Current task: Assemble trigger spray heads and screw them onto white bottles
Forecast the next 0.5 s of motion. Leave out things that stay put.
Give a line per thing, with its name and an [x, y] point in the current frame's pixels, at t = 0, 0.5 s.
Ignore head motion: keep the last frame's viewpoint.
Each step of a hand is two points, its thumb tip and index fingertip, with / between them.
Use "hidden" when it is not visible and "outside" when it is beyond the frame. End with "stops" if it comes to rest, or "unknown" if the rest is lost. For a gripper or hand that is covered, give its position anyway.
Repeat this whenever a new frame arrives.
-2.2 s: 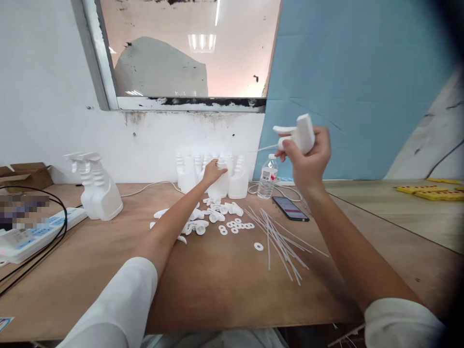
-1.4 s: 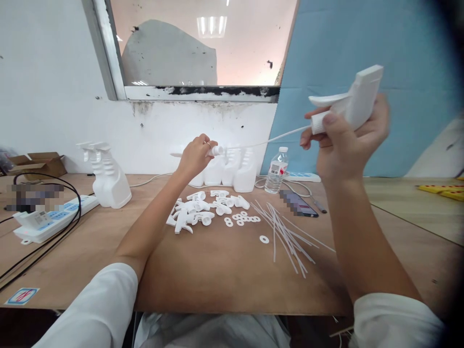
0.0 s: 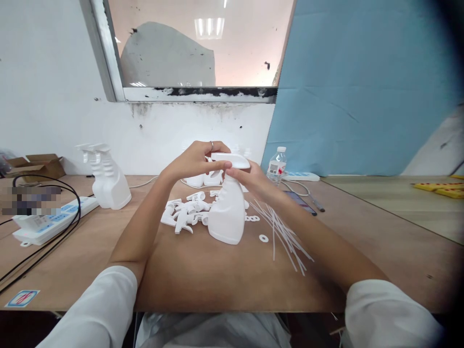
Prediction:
left hand: [233, 166]/[229, 162] [230, 168]/[227, 171]
right hand: [225, 171]/[222, 165] [224, 182]/[220, 180]

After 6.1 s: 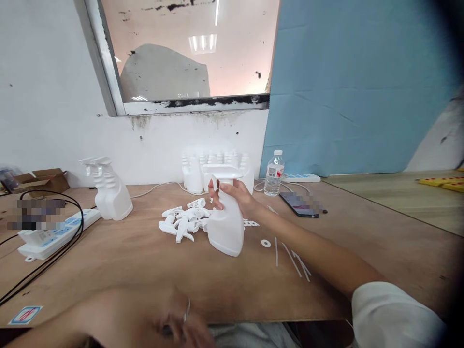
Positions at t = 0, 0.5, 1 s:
white trigger spray head: [223, 174] [221, 177] [133, 154]
white plastic bottle: [226, 226] [223, 233] [141, 220]
left hand: outside [210, 185]/[207, 165] [122, 153]/[116, 142]
right hand: [220, 187]/[212, 187] [219, 193]/[206, 194] [212, 201]/[200, 185]

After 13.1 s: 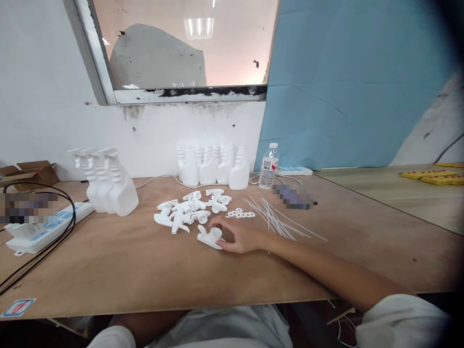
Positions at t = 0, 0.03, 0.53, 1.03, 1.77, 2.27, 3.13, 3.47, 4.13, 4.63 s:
thin white dip tube: hidden hidden hidden hidden hidden hidden hidden hidden [271, 185] [239, 203]
right hand: [219, 244]/[210, 229] [219, 244]/[210, 228] [221, 236]/[211, 219] [254, 192]/[258, 197] [255, 197]/[261, 202] [259, 200]/[270, 205] [258, 205]/[265, 207] [260, 202]/[266, 206] [252, 179]/[250, 182] [230, 214]/[225, 216]

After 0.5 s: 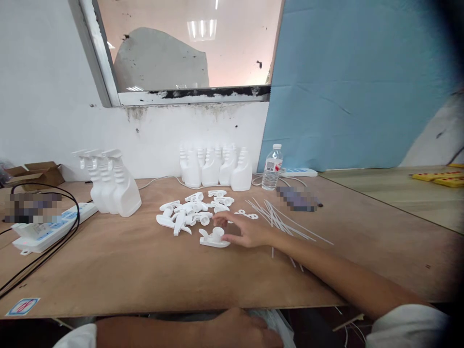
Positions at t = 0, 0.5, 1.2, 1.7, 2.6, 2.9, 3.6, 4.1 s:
thin white dip tube: hidden hidden hidden hidden hidden hidden [275, 187] [242, 206]
left hand: outside [218, 241]/[216, 225] [217, 249]/[216, 242] [215, 248]/[218, 239] [218, 250]/[216, 242] [215, 245]/[216, 235] [215, 249]/[219, 231] [215, 250]/[221, 230]
right hand: [223, 239]/[214, 221] [258, 194]/[262, 199] [259, 198]/[265, 204] [263, 202]/[274, 207] [261, 207]/[269, 209] [264, 204]/[270, 208] [255, 180]/[253, 183] [233, 216]/[227, 218]

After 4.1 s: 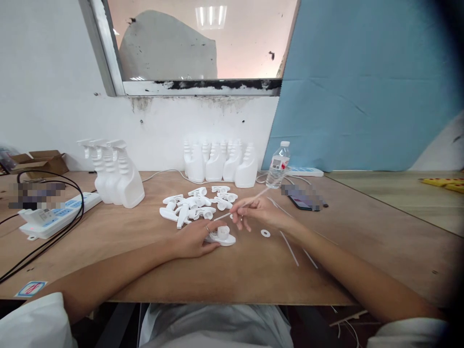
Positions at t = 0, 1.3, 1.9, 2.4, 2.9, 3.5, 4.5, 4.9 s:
white trigger spray head: [223, 237] [223, 237] [223, 237] [223, 237] [226, 219] [300, 168] [314, 162] [311, 163]
thin white dip tube: [248, 202] [240, 190] [227, 189] [217, 200] [216, 191] [285, 140] [278, 164] [275, 166]
white plastic bottle: [246, 170] [246, 170] [246, 170] [246, 170] [246, 170] [246, 170] [206, 160] [207, 162]
left hand: [218, 245]/[224, 226] [218, 245]/[224, 227] [219, 245]/[223, 228] [220, 245]/[222, 232] [230, 225]/[219, 208] [248, 163]/[240, 155] [188, 163]/[196, 155] [190, 163]/[197, 156]
right hand: [238, 212]/[232, 214] [228, 211]/[231, 217] [220, 219]/[225, 222] [219, 224]/[227, 229] [241, 208]/[225, 204] [292, 172]/[296, 160] [313, 161]/[302, 169] [308, 162]/[300, 171]

